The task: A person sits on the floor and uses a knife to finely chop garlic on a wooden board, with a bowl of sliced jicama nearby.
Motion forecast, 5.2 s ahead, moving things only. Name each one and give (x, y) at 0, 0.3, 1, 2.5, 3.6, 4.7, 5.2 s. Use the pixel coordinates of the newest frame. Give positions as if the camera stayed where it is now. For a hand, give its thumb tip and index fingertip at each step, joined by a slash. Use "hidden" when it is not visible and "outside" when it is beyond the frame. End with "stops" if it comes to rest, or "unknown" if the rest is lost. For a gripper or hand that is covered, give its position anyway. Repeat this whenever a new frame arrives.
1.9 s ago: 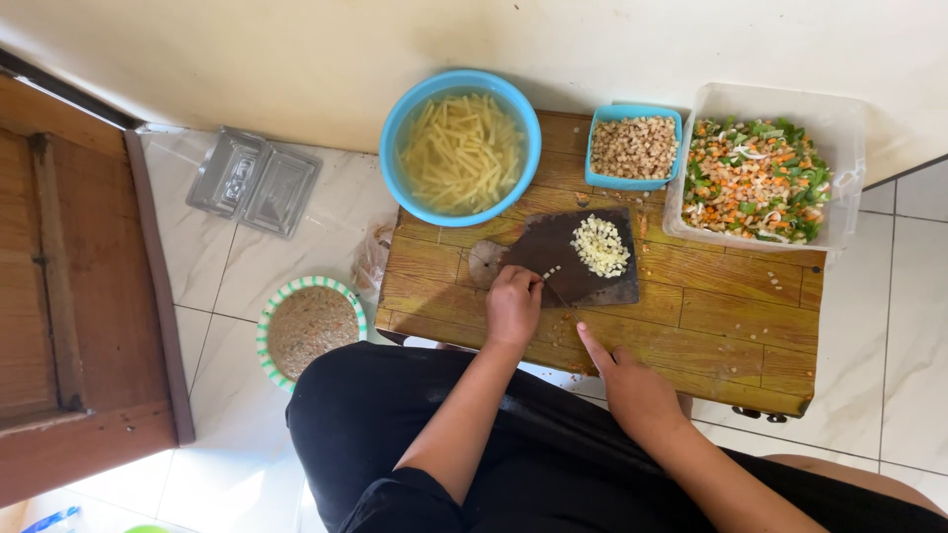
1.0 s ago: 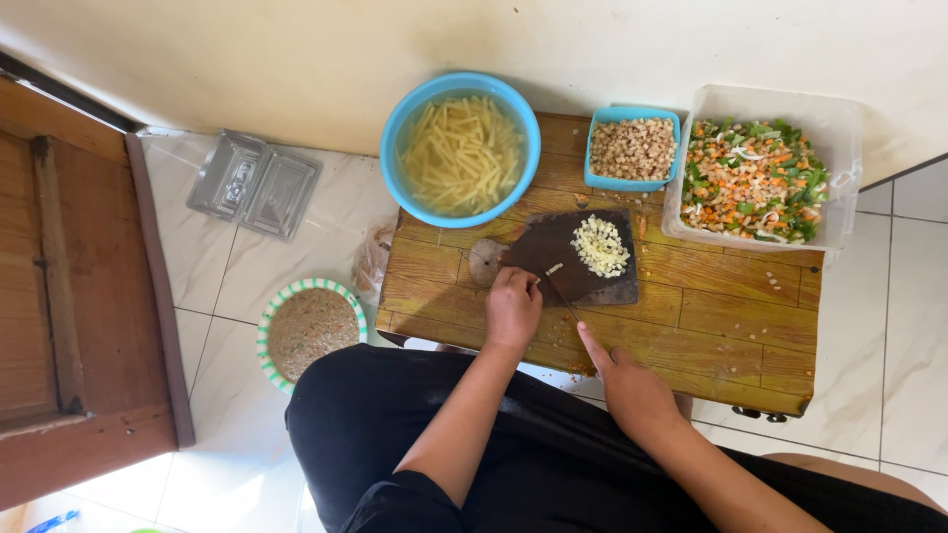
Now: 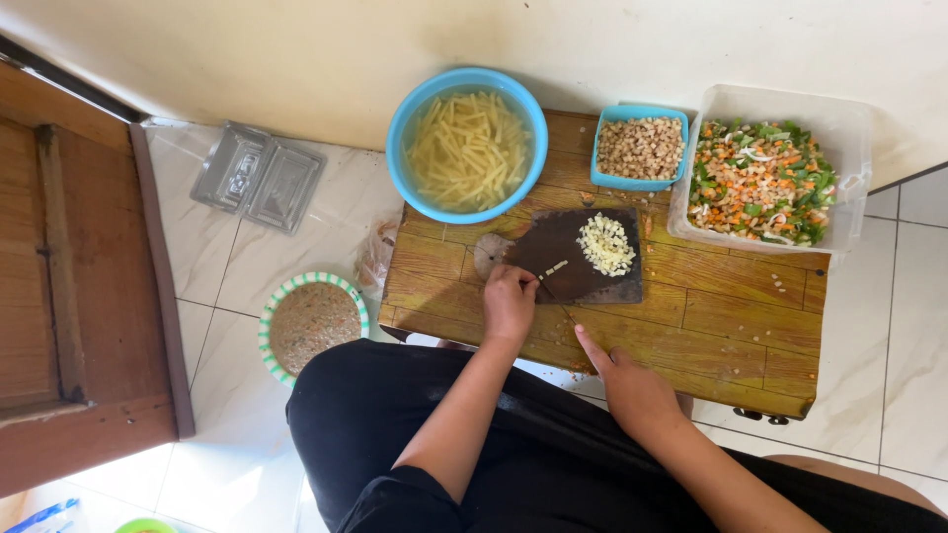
small kitchen knife: (566, 312) (576, 305) (583, 301) (602, 287) (619, 292) (600, 298) (594, 300)
small bunch of jicama strips: hidden hidden hidden hidden (439, 151) (556, 259) (558, 262)
left hand: (531, 286)/(530, 285) (529, 285)/(529, 285) (533, 287)/(535, 274) (459, 188)/(463, 180) (430, 153)/(427, 142) (552, 279)/(554, 261) (553, 279)/(556, 264)
right hand: (615, 381)/(585, 328) (616, 376)/(591, 320) (611, 369)/(597, 318) (621, 352)/(619, 301) (636, 350)/(635, 300) (628, 363)/(615, 313) (624, 364)/(609, 317)

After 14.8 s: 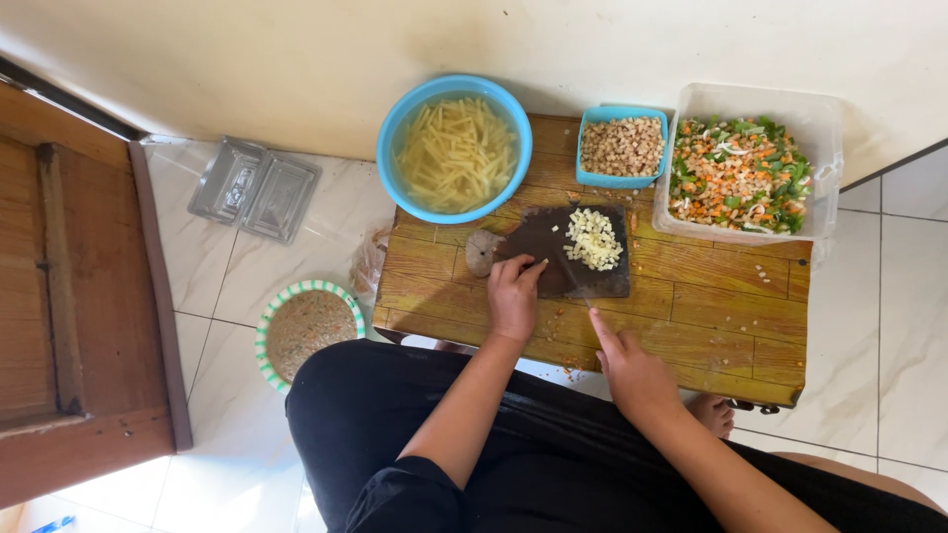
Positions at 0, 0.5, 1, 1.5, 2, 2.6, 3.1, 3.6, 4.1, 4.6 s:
small kitchen knife: (584, 298) (577, 303) (570, 305) (571, 306) (573, 305) (579, 299) (569, 308) stops
left hand: (538, 272)/(544, 264) (537, 273)/(540, 267) (536, 275)/(539, 269) (534, 274)/(536, 271) (534, 274)/(536, 270) (535, 274)/(532, 273) (531, 275)/(531, 274) (530, 273)/(527, 271) stops
right hand: (604, 356)/(596, 311) (601, 359)/(588, 317) (599, 362)/(586, 323) (600, 361)/(584, 321) (600, 360)/(586, 319) (601, 358)/(590, 315) (598, 365)/(582, 326) stops

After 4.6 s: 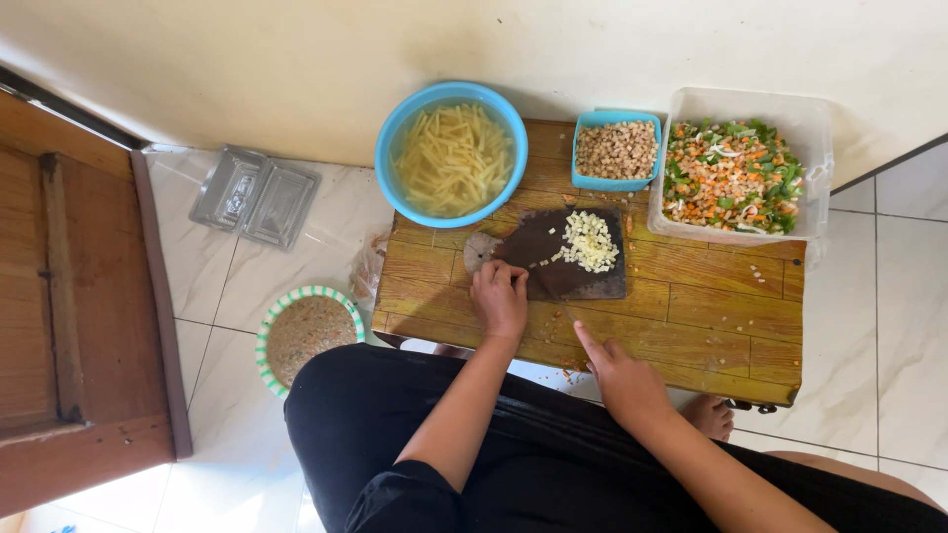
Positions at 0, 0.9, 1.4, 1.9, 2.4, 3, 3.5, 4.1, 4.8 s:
small kitchen knife: (564, 309) (596, 275) (593, 280) (589, 282) (587, 285) (578, 298) (577, 297) (572, 298) (569, 300)
pale jicama strip: hidden hidden hidden (419, 137) (441, 130) (525, 261) (529, 262) stops
left hand: (526, 277)/(520, 279) (521, 200)/(529, 193) (428, 184)/(426, 179) (416, 151)/(416, 138) (435, 138)/(436, 127) (524, 273)/(522, 264) (523, 266)/(520, 256) (535, 267)/(539, 263) (533, 270)/(534, 263)
right hand: (594, 367)/(577, 328) (609, 338)/(606, 289) (608, 340)/(604, 295) (604, 342)/(602, 297) (602, 343)/(599, 297) (597, 353)/(590, 308) (599, 353)/(591, 308) (600, 355)/(586, 313) (596, 357)/(584, 318)

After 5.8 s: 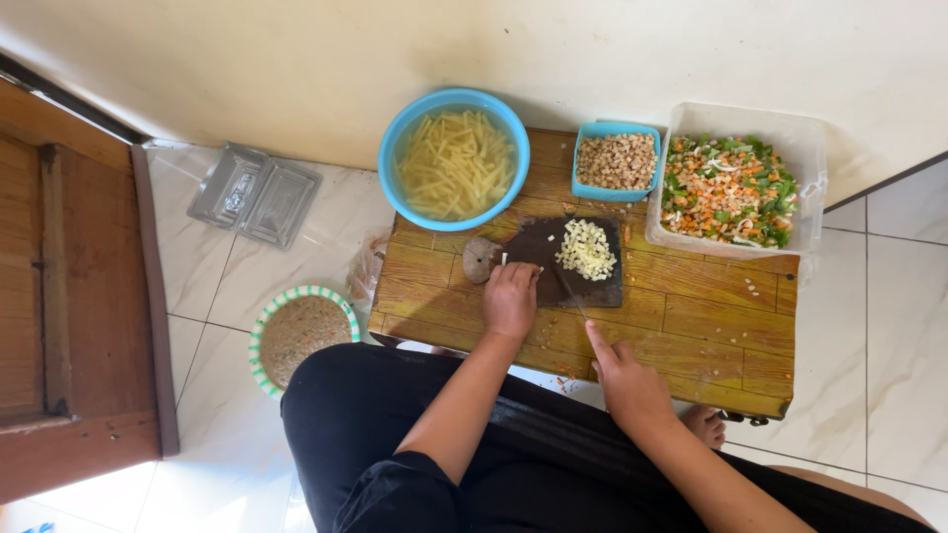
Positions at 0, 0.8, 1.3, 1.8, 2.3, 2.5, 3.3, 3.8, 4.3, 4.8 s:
pale jicama strip: (504, 259) (489, 267) (489, 267) (489, 267) (489, 267) (489, 267) (489, 267) (489, 267) (514, 268) (536, 269)
left hand: (535, 281)/(535, 275) (535, 279)/(536, 270) (538, 281)/(531, 272) (536, 280)/(531, 272) (534, 280)/(532, 273) (533, 278)/(532, 273) (534, 279)/(525, 270) (527, 267)/(537, 250) (508, 270)/(522, 265) (538, 277)/(537, 274)

